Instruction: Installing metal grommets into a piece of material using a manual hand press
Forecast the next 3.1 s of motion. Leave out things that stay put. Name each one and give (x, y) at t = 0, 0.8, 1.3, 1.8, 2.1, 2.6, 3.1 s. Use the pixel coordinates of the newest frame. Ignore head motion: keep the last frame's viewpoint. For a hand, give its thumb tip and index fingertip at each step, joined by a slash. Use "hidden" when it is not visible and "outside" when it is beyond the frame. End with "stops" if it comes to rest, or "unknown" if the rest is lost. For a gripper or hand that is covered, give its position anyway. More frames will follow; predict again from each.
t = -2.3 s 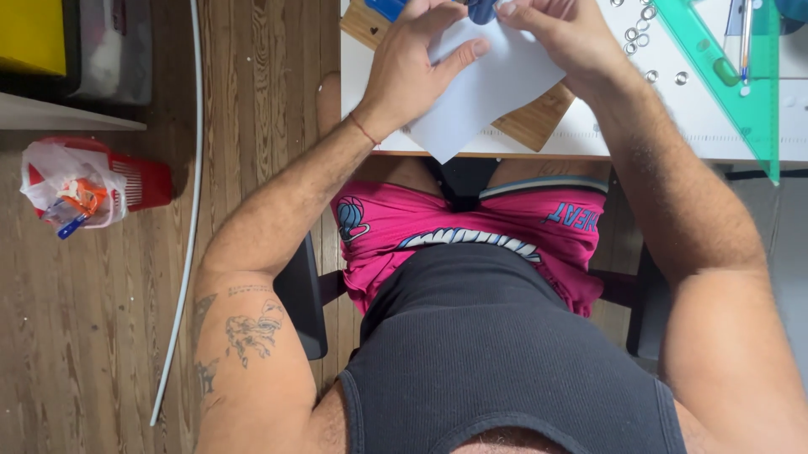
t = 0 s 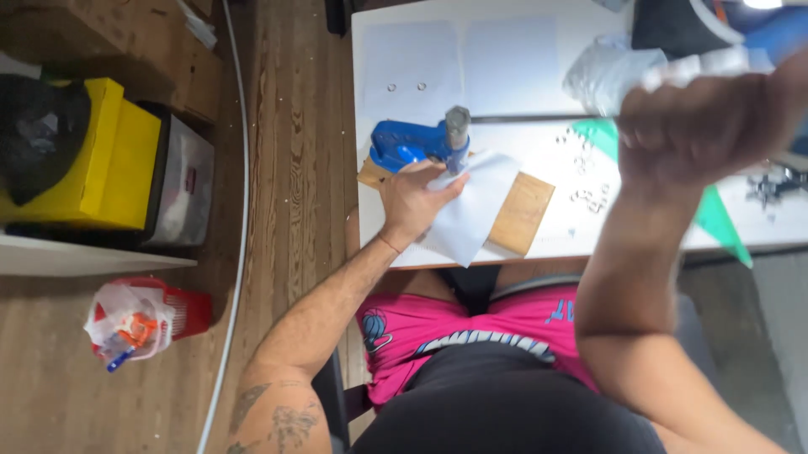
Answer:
white sheet of material: (470, 212) (482, 218) (460, 211) (453, 206) (451, 208) (467, 211) (462, 220)
left hand: (464, 176)/(447, 184) (470, 184)/(454, 177) (432, 191)/(428, 169) (409, 195)/(408, 180) (407, 200)/(407, 187) (456, 190)/(449, 173) (459, 184)/(454, 178)
right hand: (797, 52)/(723, 141) (724, 104)/(740, 119) unknown

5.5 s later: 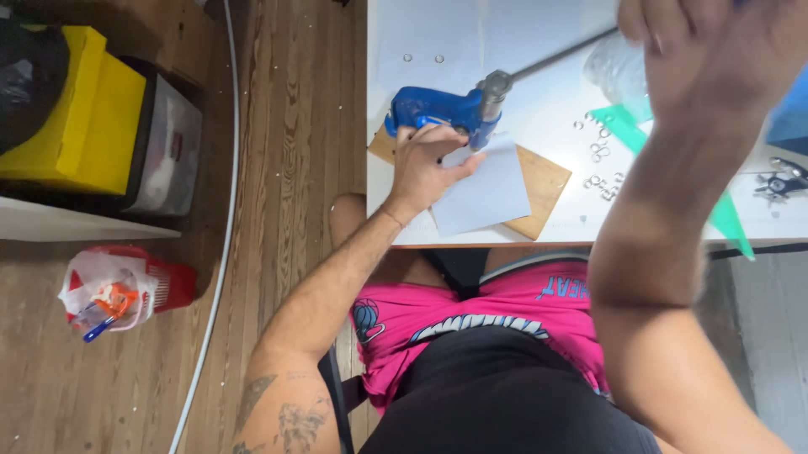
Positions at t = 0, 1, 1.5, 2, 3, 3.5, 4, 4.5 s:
white sheet of material: (484, 189) (476, 199) (476, 199) (494, 183) (529, 267) (539, 270) (529, 247) (526, 239)
metal press lever with blue grip: (581, 45) (600, 126) (595, 129) (546, 5) (466, 84) stops
blue hand press on wooden base: (439, 111) (457, 117) (456, 131) (446, 137) stops
left hand: (482, 158)/(469, 147) (441, 93)/(418, 118) (429, 98)/(416, 112) (469, 194)/(455, 183) (513, 302)/(509, 273) (496, 256)/(483, 288) (491, 247)/(481, 268) (493, 227)/(520, 197)
right hand: outside/(732, 49) outside/(751, 169) (728, 154)/(733, 165) outside (574, 280)/(560, 266) (587, 261)/(570, 255) (584, 237)/(572, 221) (635, 241)/(603, 222)

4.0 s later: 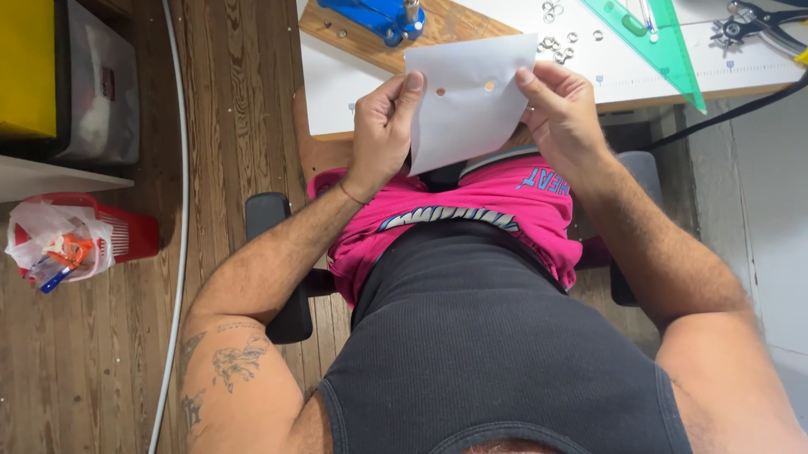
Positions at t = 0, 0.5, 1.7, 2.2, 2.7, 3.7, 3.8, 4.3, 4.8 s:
white sheet of material: (468, 101) (464, 89) outside (712, 55) (656, 40) (564, 118) (517, 141) (453, 55) (460, 61)
silver metal grommet: hidden hidden hidden (549, 36) (612, 5) (503, 86) (491, 95) (423, 24) (428, 19)
left hand: (417, 78)/(413, 114) (422, 67)/(447, 25) (510, 23)/(512, 7) (546, 42)/(539, 42) (603, 14)/outside (503, 73)/(512, 51) (475, 101)/(490, 95) (421, 35)/(425, 32) (415, 24)/(428, 24)
right hand: (522, 75)/(510, 64) (573, 75)/(542, 61) outside (770, 69)/(791, 43) (734, 34)/(742, 15) (703, 31)/(649, 40) (675, 28)/(614, 47) (442, 18)/(445, 12) (451, 7)/(457, 7)

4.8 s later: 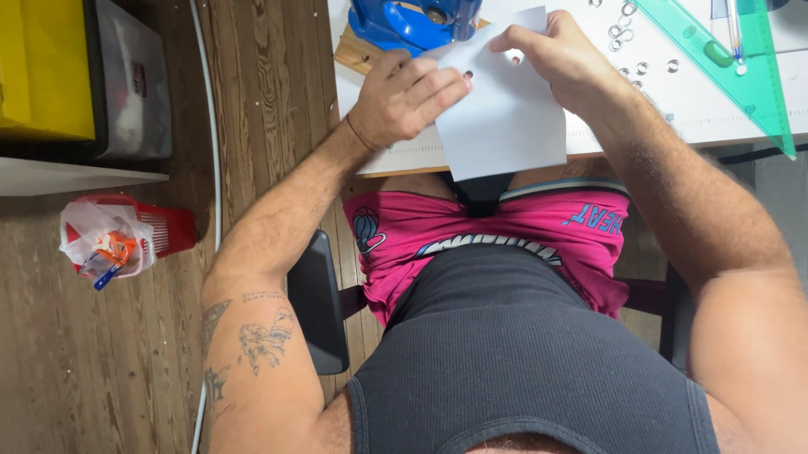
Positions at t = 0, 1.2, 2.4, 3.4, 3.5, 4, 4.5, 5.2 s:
white sheet of material: (500, 103) (477, 84) (477, 66) (462, 73) (460, 73) (465, 81) (463, 90) (455, 94)
silver metal washer ring: hidden hidden (673, 99) (590, 74) (566, 86) (437, 137) (455, 40) (457, 40)
left hand: (453, 82)/(468, 79) (463, 38)/(449, 44) (458, 39)/(434, 41) (458, 37)/(425, 38) (457, 34)/(420, 42) (457, 40)/(434, 25) (466, 53)/(444, 33) (465, 54)/(442, 26)
right hand: (493, 45)/(500, 44) (478, 29)/(488, 33) (678, 120)/(683, 102) (588, 86)/(585, 90) (567, 101)/(565, 102) (438, 111)/(452, 120) (475, 42)/(469, 41) (476, 42)/(468, 42)

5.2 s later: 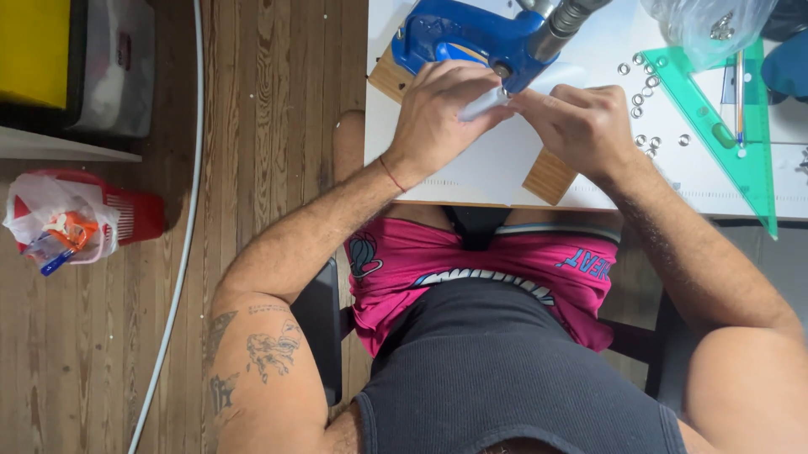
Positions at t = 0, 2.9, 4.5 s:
white sheet of material: (499, 145) (521, 138) (495, 216)
left hand: (515, 110)/(500, 81) outside/(456, 23) (470, 193)/(472, 192)
right hand: (523, 97)/(516, 97) outside (740, 95)/(674, 94)

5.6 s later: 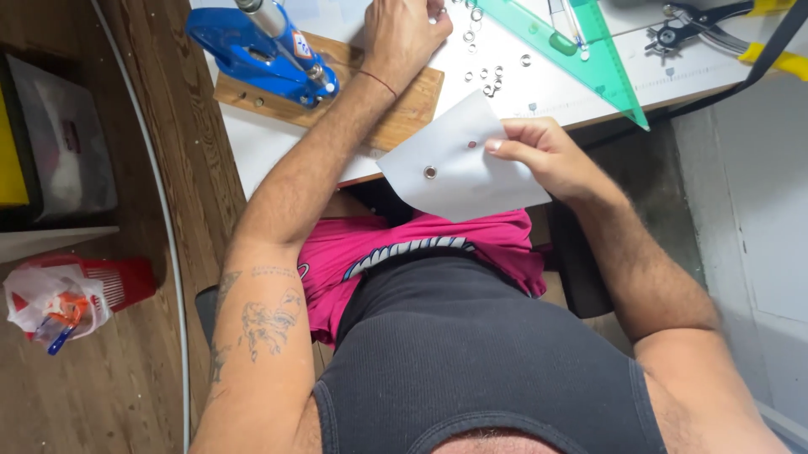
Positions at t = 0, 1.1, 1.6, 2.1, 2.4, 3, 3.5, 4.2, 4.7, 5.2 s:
white sheet of material: (462, 164) (395, 168) (393, 171) (374, 161) (352, 122) (352, 138) (350, 109) (353, 116) (350, 99) (354, 97)
silver metal grommet: (431, 172) (373, 193) (360, 186) (338, 178) (307, 124) (318, 147) hidden hidden hidden hidden
silver metal grommet: hidden (397, 146) (383, 144) (359, 137) (322, 79) (324, 99) (313, 64) hidden hidden hidden
left hand: (432, 15)/(431, 14) (365, 143)/(387, 136) (371, 142)/(371, 112) (349, 133)/(323, 102) (315, 76)/(276, 63) (314, 97)/(285, 85) (298, 60)/(265, 60) (299, 74)/(291, 55) (322, 68)/(301, 67) (325, 68)/(300, 72)
right hand: (489, 148)/(471, 145) (402, 151)/(408, 133) (392, 133)/(393, 139) (365, 120)/(383, 130) (328, 58)/(346, 75) (324, 75)/(338, 90) (317, 35)/(335, 52) (318, 36)/(336, 49) outside (516, 48)/(512, 41)

